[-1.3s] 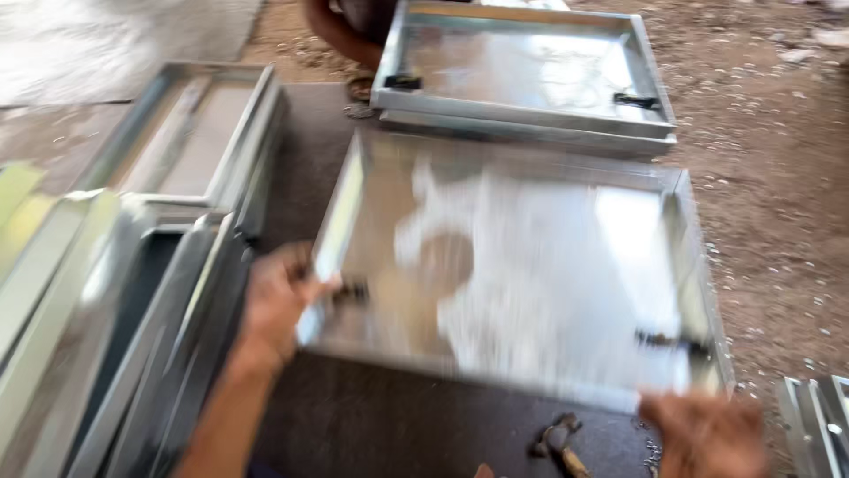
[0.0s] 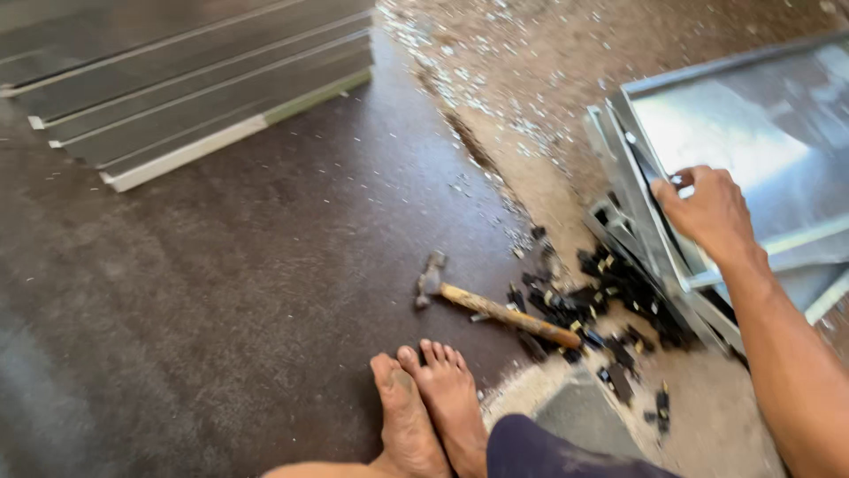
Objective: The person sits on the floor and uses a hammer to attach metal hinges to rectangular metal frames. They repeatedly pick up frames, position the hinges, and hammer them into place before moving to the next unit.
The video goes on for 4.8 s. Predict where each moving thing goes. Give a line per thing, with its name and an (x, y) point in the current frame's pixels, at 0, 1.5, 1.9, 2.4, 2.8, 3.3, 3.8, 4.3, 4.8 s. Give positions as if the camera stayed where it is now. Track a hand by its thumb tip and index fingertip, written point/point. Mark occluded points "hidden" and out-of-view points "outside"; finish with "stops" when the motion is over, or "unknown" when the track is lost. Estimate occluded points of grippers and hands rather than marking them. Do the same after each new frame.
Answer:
rectangular sheet metal tray frame: (756, 153) (221, 341) (218, 369) (218, 369) (218, 369) (218, 369) (217, 344) (207, 357) (207, 357)
wooden-handled ball-peen hammer: (484, 307) (484, 307) (484, 307) (484, 307) (484, 307) (484, 307) (484, 307) (484, 307) (482, 345)
black hinge with brass pin: hidden hidden (382, 382) (289, 364) (293, 353) (303, 253) (299, 244) (299, 248) (312, 257)
left hand: (195, 359)/(160, 290) (355, 372)/(336, 372) (388, 367)/(390, 356) (293, 386)/(286, 370) (293, 368)/(285, 352) (309, 273)/(303, 255) (308, 263)/(297, 253) (310, 266)/(301, 256) (324, 267)/(316, 258)
right hand: (648, 183)/(671, 171) (614, 304)/(629, 289) (476, 371)/(472, 342) (465, 242)/(468, 235) (458, 213)/(464, 212) (343, 231)/(336, 211) (328, 257)/(340, 254) (372, 283)/(372, 270) (523, 367)/(529, 345)

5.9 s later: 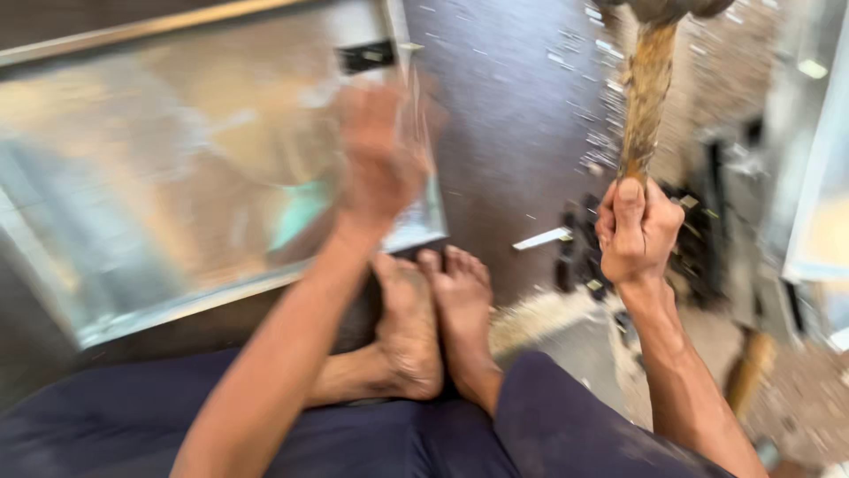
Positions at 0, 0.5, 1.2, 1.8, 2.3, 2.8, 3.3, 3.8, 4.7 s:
rectangular sheet metal tray frame: (206, 159) (206, 159) (206, 159) (206, 159) (206, 159) (206, 159) (206, 159) (206, 159) (241, 193)
wooden-handled ball-peen hammer: (646, 100) (606, 168) (482, 93) (602, 135) (660, 190) (579, 108) (666, 92) (573, 241) (590, 196)
thin steel punch rod: (541, 240) (404, 49) (405, 21) (482, 119) (551, 206) (584, 93) stops
thick dark steel cylinder die: (565, 272) (565, 272) (565, 272) (565, 272) (593, 173) hidden hidden hidden (600, 82)
steel punch with flared head: hidden hidden hidden hidden hidden (401, 15) (401, 27) (447, 101) (254, 335)
left hand: (434, 140)/(436, 116) (418, 86)/(424, 63) (398, 39)/(404, 9) (456, 158)/(481, 135) (569, 201)/(582, 165) (400, 31)/outside (396, 42)/(396, 4) (426, 101)/(425, 62) (312, 314)/(294, 308)
right hand: (632, 186)/(610, 214) (606, 238)/(594, 263) (546, 166)/(562, 191) (613, 206)/(606, 239) (661, 252)/(653, 281) (605, 195)/(587, 220) (638, 150)/(602, 177) (585, 285)/(599, 288) (487, 146)/(486, 129)

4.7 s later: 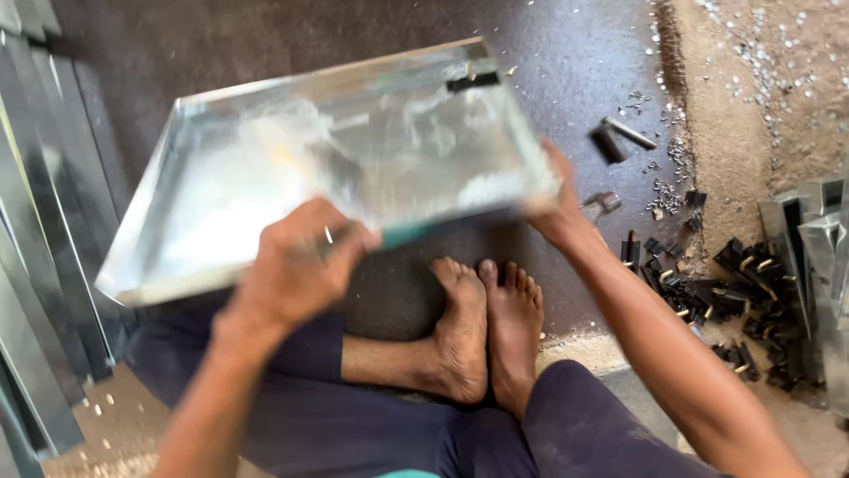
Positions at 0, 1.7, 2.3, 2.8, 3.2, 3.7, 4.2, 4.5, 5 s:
rectangular sheet metal tray frame: (332, 166) (353, 164) (347, 164) (344, 164) (347, 167) (350, 165) (353, 170) (355, 172) (369, 176)
wooden-handled ball-peen hammer: (604, 212) (516, 155) (514, 149) (523, 147) (527, 140) (527, 147) (495, 154) (671, 174) (647, 225)
black hinge with brass pin: (472, 82) (456, 89) (444, 77) (430, 66) (431, 64) (410, 54) (384, 51) (364, 50) (337, 44)
left hand: (369, 235)/(357, 230) (462, 92)/(432, 54) (460, 89)/(429, 63) (457, 87)/(426, 57) (456, 90)/(425, 58) (454, 88)/(425, 43) unknown
right hand: (521, 164)/(521, 150) (533, 210)/(534, 236) (528, 202)/(534, 236) (536, 206)/(538, 239) (530, 204)/(529, 226) (530, 204)/(533, 229) (526, 203)/(537, 236) (562, 200)/(558, 215) (549, 228)/(546, 249)

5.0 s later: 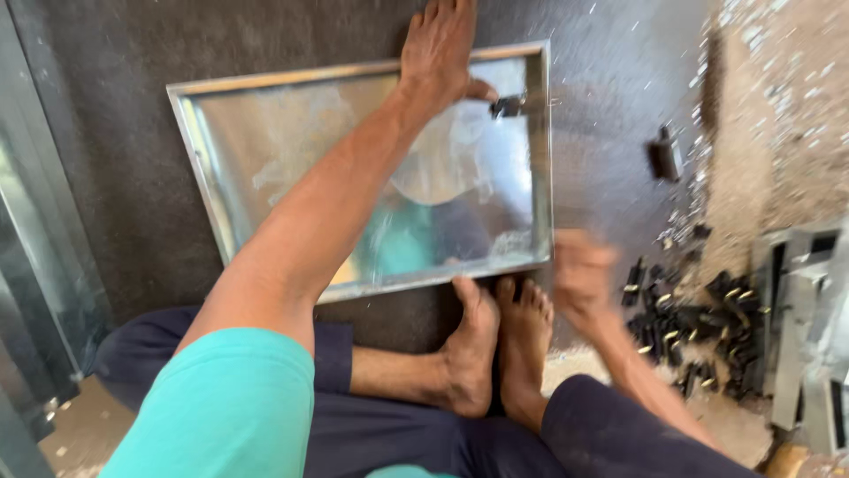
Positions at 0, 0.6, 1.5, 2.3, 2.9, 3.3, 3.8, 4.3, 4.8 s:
rectangular sheet metal tray frame: (378, 173) (411, 180) (425, 89) (325, 155) (275, 141) (275, 141) (321, 126) (280, 84) (269, 63)
wooden-handled ball-peen hammer: (682, 260) (639, 283) (622, 248) stops
black hinge with brass pin: (515, 105) (160, 174) stops
black hinge with brass pin: hidden hidden hidden hidden (403, 111) (414, 62) (409, 167) (424, 144) (452, 126)
left hand: (494, 97)/outside (525, 167)/(504, 129) (376, 218)/(378, 183) (427, 286)/(409, 266) (397, 136)/(401, 89) (398, 79)/(399, 36) (386, 184)/(389, 162) (405, 152)/(405, 133) (442, 141)/(440, 113)
right hand: (581, 254)/(569, 272) (526, 312)/(543, 292) (569, 211)/(551, 184) (732, 336)/(735, 321) (686, 111)/(688, 94) (644, 64)/(649, 70) (547, 201)/(549, 189) (505, 183)/(500, 172) (503, 118)/(501, 88)

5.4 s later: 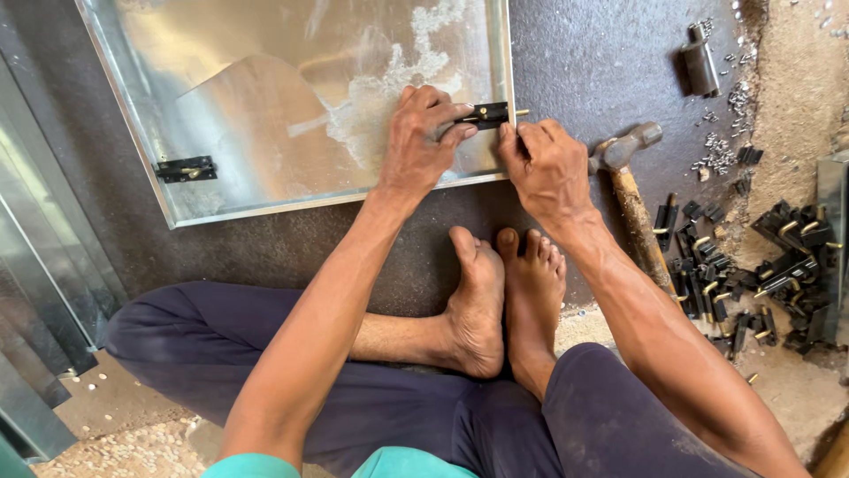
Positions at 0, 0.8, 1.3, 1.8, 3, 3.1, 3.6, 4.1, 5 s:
rectangular sheet metal tray frame: (312, 86) (338, 74) stops
wooden-handled ball-peen hammer: (637, 215) (628, 199) (557, 158) (622, 208) (640, 252) (626, 247) outside (632, 205) (677, 217)
black hinge with brass pin: (488, 116) (500, 120) (499, 123) (502, 121) (524, 125) stops
thin steel punch rod: (703, 50) (703, 50) (703, 50) (703, 50) (530, 85) (529, 90) (537, 99) (566, 102) (716, 85)
thick dark steel cylinder die: (698, 70) (698, 70) (698, 70) (698, 70) (698, 70) (698, 70) (698, 70) (698, 70) outside
left hand: (473, 131)/(469, 109) (487, 136)/(477, 122) (482, 125)/(475, 121) (494, 127)/(492, 111) (519, 92)/(527, 72) (515, 97)/(529, 71) (510, 107)/(533, 77) (543, 124)/(551, 109) (571, 6)/outside
right hand: (503, 130)/(516, 139) (621, 260)/(617, 258) (562, 213)/(563, 232) (619, 259)/(616, 281) (644, 308)/(646, 324) (635, 306)/(633, 330) (721, 277)/(694, 256) (642, 266)/(639, 277) (668, 275)/(655, 302)

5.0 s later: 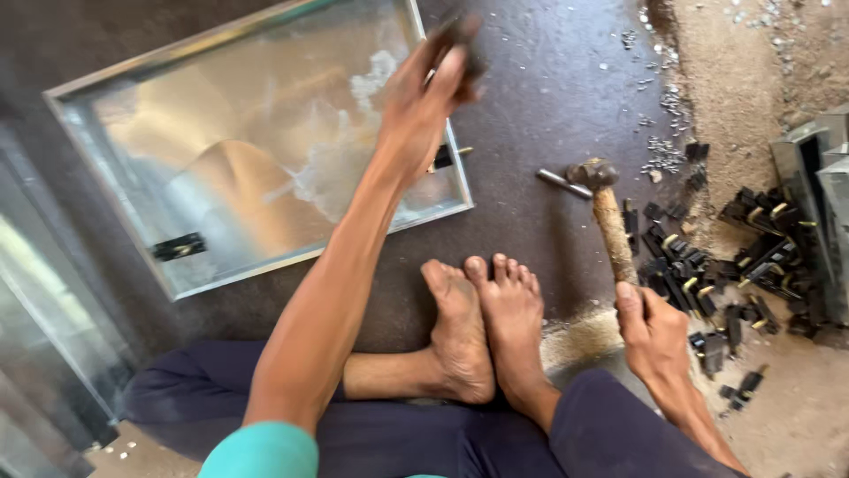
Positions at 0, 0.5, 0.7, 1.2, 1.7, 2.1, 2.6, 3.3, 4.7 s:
rectangular sheet metal tray frame: (265, 139) (265, 139) (265, 139) (265, 139) (265, 139) (265, 139) (303, 160) (334, 201) (304, 180)
wooden-handled ball-peen hammer: (613, 236) (549, 262) (552, 245) (571, 220) (550, 300) (606, 295) (606, 295) (606, 295) (528, 210)
thick dark steel cylinder die: (464, 53) hidden hidden hidden hidden hidden hidden hidden (619, 332)
steel punch with flared head: hidden (444, 123) (453, 144) (460, 131) (419, 179) (404, 199) (403, 258) hidden hidden
left hand: (466, 62)/(476, 45) (438, 147)/(443, 117) (442, 149)/(452, 122) (445, 153)/(454, 123) (433, 178)/(438, 159) (432, 212)/(416, 181) (439, 259)/(409, 235) (441, 224)/(419, 208) (439, 211)/(427, 199)
right hand: (624, 287)/(621, 314) (582, 309)/(589, 337) (591, 291)/(588, 319) (584, 287)/(588, 300) (574, 325)/(590, 334) (631, 183)/(642, 175) (595, 252)/(588, 247) (598, 301)/(630, 280) (544, 272)/(547, 292)

